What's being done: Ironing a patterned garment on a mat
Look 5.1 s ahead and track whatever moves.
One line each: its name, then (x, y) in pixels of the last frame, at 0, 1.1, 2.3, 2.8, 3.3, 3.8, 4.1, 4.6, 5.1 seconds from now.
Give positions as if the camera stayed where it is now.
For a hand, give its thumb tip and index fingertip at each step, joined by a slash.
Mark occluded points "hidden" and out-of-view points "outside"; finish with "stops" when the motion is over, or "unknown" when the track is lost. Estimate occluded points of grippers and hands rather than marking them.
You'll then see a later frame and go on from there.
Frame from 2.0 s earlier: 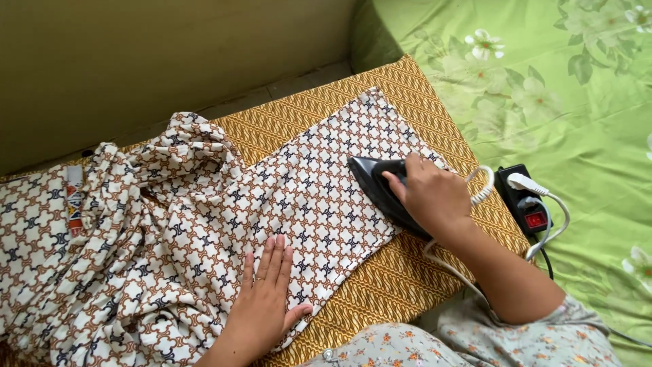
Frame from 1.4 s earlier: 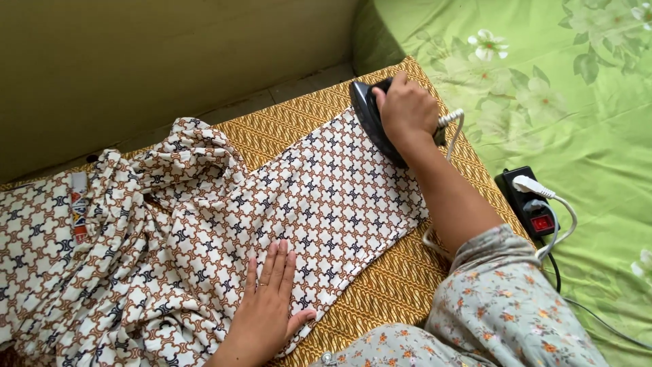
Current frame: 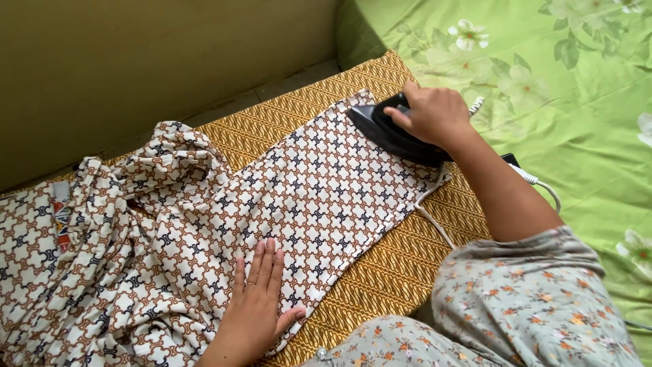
black clothes iron: (399, 131) (328, 175) (312, 189) (269, 178) (267, 226) (201, 217) (203, 215) (294, 177) (226, 229)
white and brown patterned trousers: (244, 224) (244, 224) (218, 261) (208, 266) stops
left hand: (306, 309)/(279, 250) (240, 244)/(237, 226) (144, 216)/(115, 224) (128, 198)/(98, 180) (173, 309)/(123, 243) (249, 324)/(219, 286) (248, 312)/(212, 285) (252, 296)/(190, 265) (240, 316)/(165, 279)
right hand: (389, 114)/(413, 104) (312, 176)/(324, 152) (296, 193)/(308, 169) (243, 180)/(266, 157) (245, 234)/(261, 203) (170, 228)/(192, 198) (174, 227)/(191, 194) (272, 183)/(294, 156) (202, 244)/(223, 209)

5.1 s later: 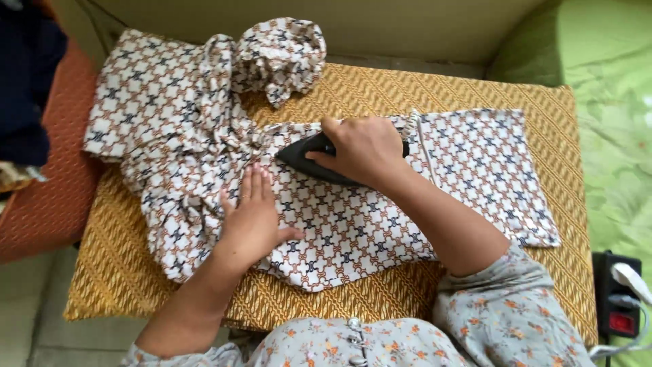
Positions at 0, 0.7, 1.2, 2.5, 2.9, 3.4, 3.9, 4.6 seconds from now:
black clothes iron: (334, 158) (477, 173) (334, 199) (318, 163) (360, 188) (333, 179) (328, 209) (451, 191)
white and brown patterned trousers: (290, 189) (290, 189) (290, 189) (293, 190) (283, 183) (275, 190) (276, 194) (303, 178)
left hand: (306, 234)/(264, 171) (295, 254)/(274, 169) (251, 256)/(254, 170) (199, 216)/(172, 212) (139, 209)/(129, 190) (249, 260)/(254, 227) (222, 279)/(233, 271) (301, 233)/(303, 200)
right hand: (311, 159)/(339, 140) (464, 172)/(495, 160) (308, 205)/(335, 182) (290, 163)/(321, 146) (339, 191)/(361, 173) (309, 180)/(336, 161) (303, 218)/(328, 198) (434, 197)/(459, 179)

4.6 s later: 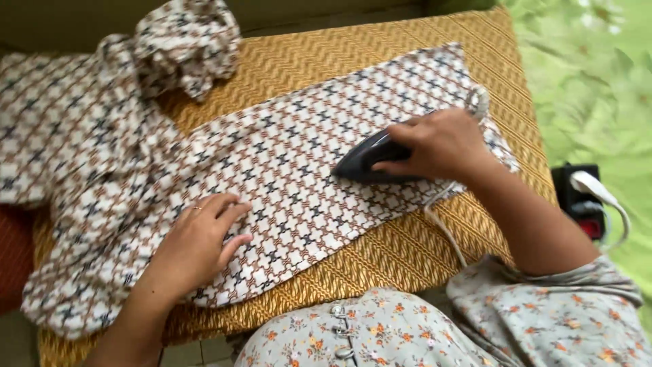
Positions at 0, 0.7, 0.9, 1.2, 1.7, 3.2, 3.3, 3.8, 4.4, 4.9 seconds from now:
black clothes iron: (395, 158) (390, 199) (415, 185) (457, 167) (351, 211) (516, 79) (524, 76) stops
white and brown patterned trousers: (236, 189) (236, 189) (236, 189) (236, 189) (236, 189) (236, 189) (236, 189) (236, 189) (214, 204) (225, 209)
left hand: (252, 241)/(248, 205) (256, 278)/(265, 177) (257, 278)/(262, 179) (259, 277)/(263, 179) (238, 215)/(226, 161) (340, 252)/(329, 201) (337, 251)/(325, 200) (302, 249)/(286, 202) (276, 280)/(259, 235) (149, 245)/(121, 233)
right hand: (378, 169)/(400, 144) (375, 229)/(398, 205) (401, 219)/(414, 190) (450, 181)/(477, 161) (328, 250)/(350, 220) (506, 45)/(556, 47) (510, 43)/(562, 36) (452, 113)/(481, 104) (279, 195)/(285, 181) (318, 156)/(350, 147)

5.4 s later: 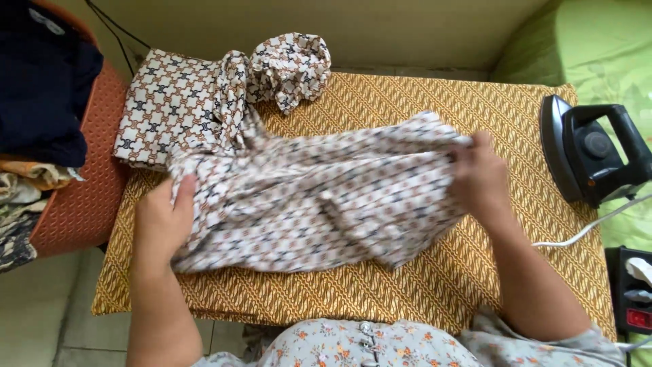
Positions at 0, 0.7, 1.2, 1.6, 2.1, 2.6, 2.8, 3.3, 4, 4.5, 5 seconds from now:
white and brown patterned trousers: (311, 189) (363, 174) (370, 166) (377, 177) (360, 159) (373, 153) (376, 149) (367, 156) (369, 170) (368, 169) (365, 163)
left hand: (195, 178)/(189, 189) (264, 121)/(251, 132) (296, 81)/(309, 61) (332, 100)/(308, 131) (245, 55)/(222, 55) (301, 146)/(262, 119) (290, 155)/(279, 148) (253, 186)/(237, 166) (272, 136)/(244, 127) (258, 113)/(248, 104) (269, 118)/(229, 111)
right hand: (458, 146)/(468, 145) (501, 149)/(516, 142) (466, 130)/(463, 129) (470, 136)/(474, 135) (470, 121)/(475, 118) (461, 123)/(479, 116) (486, 157)/(498, 159) (529, 207)/(554, 199) (521, 147)/(523, 138) (495, 132)/(501, 121) (474, 123)/(492, 119)

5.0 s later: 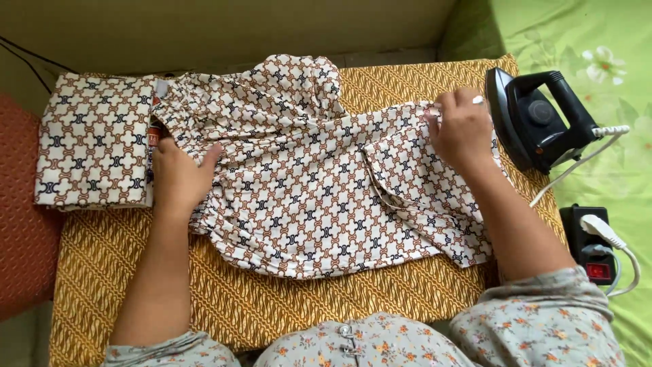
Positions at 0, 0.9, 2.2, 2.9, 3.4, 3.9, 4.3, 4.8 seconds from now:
black clothes iron: (536, 117) (536, 117) (335, 186) (381, 145) (254, 168) (345, 158) (397, 166) (395, 153)
white and brown patterned trousers: (321, 173) (319, 173) (300, 166) (299, 175) (304, 178) (302, 172) stops
left hand: (211, 142)/(165, 141) (194, 175)/(162, 171) (198, 159)/(174, 148) (181, 160)/(149, 140) (179, 167)/(152, 140) (179, 172)/(150, 150) (306, 117)/(315, 102) (298, 74)/(301, 73)
right hand: (421, 119)/(438, 112) (496, 133)/(512, 132) (323, 200)/(350, 165) (363, 141)/(399, 124) (228, 170)/(266, 149) (325, 165)/(358, 139) (385, 171)/(417, 148) (380, 154)/(413, 136)

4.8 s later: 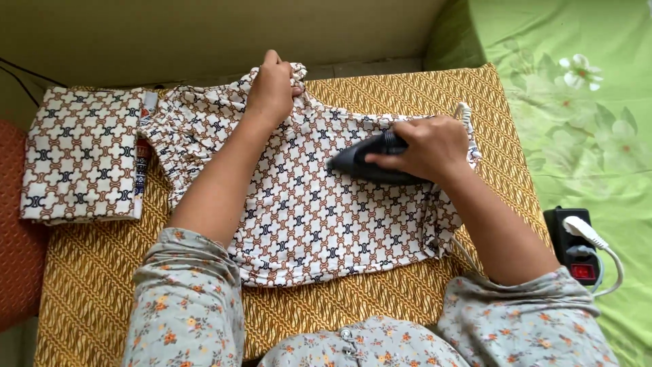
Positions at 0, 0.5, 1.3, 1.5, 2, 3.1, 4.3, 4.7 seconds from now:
black clothes iron: (385, 160) (386, 136) (385, 141) (406, 145) (374, 127) (395, 146) (234, 184) (292, 185)
white and brown patterned trousers: (295, 178) (301, 178) (301, 178) (301, 178) (301, 178) (301, 178) (282, 181) (283, 179)
left hand: (287, 84)/(291, 82) (337, 187)/(320, 147) (342, 207)/(318, 159) (342, 206)/(318, 160) (342, 205)/(317, 158) (341, 205)/(317, 159) (183, 203)/(154, 198) (183, 206)/(165, 207)
right hand: (371, 161)/(402, 143) (367, 124)/(401, 119) (362, 123)/(400, 125) (386, 123)/(425, 131) (352, 110)/(391, 112) (381, 122)/(419, 132) (209, 187)/(248, 165) (271, 186)/(309, 167)

